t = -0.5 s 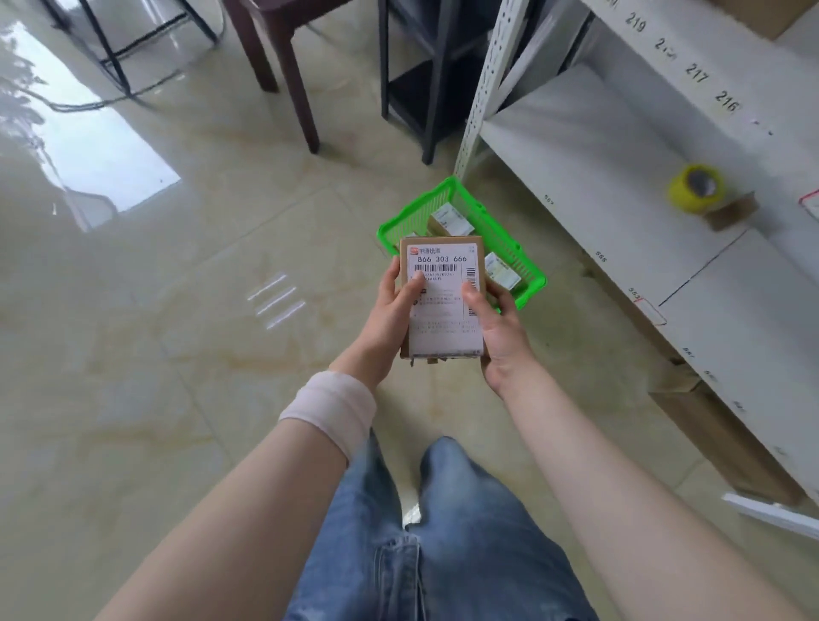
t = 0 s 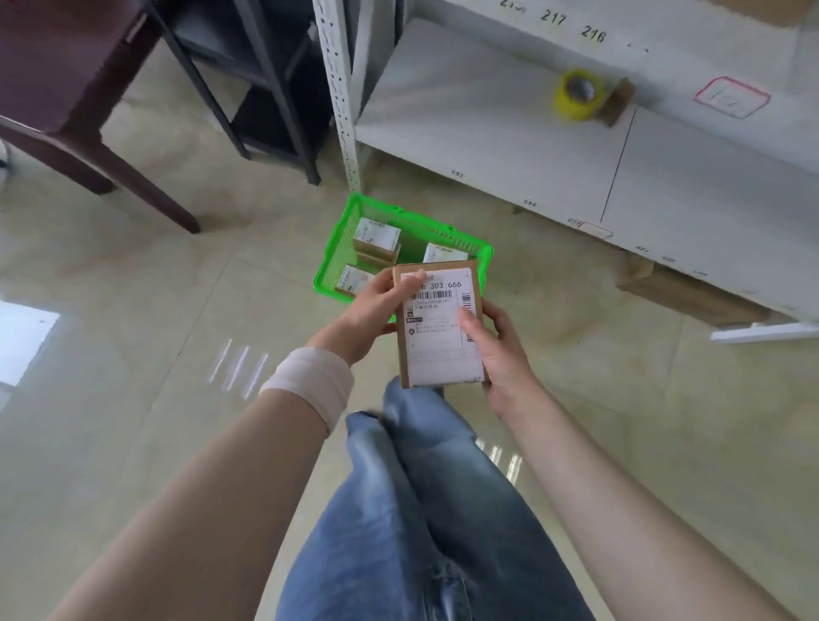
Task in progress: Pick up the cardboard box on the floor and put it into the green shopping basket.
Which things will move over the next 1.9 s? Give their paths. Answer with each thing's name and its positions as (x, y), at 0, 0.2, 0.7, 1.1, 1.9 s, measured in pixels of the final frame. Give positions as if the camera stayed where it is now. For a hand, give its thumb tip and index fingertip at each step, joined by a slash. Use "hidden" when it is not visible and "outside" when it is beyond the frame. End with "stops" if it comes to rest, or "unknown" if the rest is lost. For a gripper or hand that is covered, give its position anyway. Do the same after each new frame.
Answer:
small cardboard box with white shipping label: (439, 324) (459, 295) (441, 279) (433, 291) (430, 309)
left hand: (424, 275)/(426, 277) (457, 251)/(449, 256) (443, 255)/(440, 254) (424, 274)/(420, 275) (414, 301)/(405, 296)
right hand: (455, 313)/(466, 301) (473, 282)/(484, 273) (449, 269)/(455, 274) (446, 296)/(444, 296) (446, 307)/(442, 306)

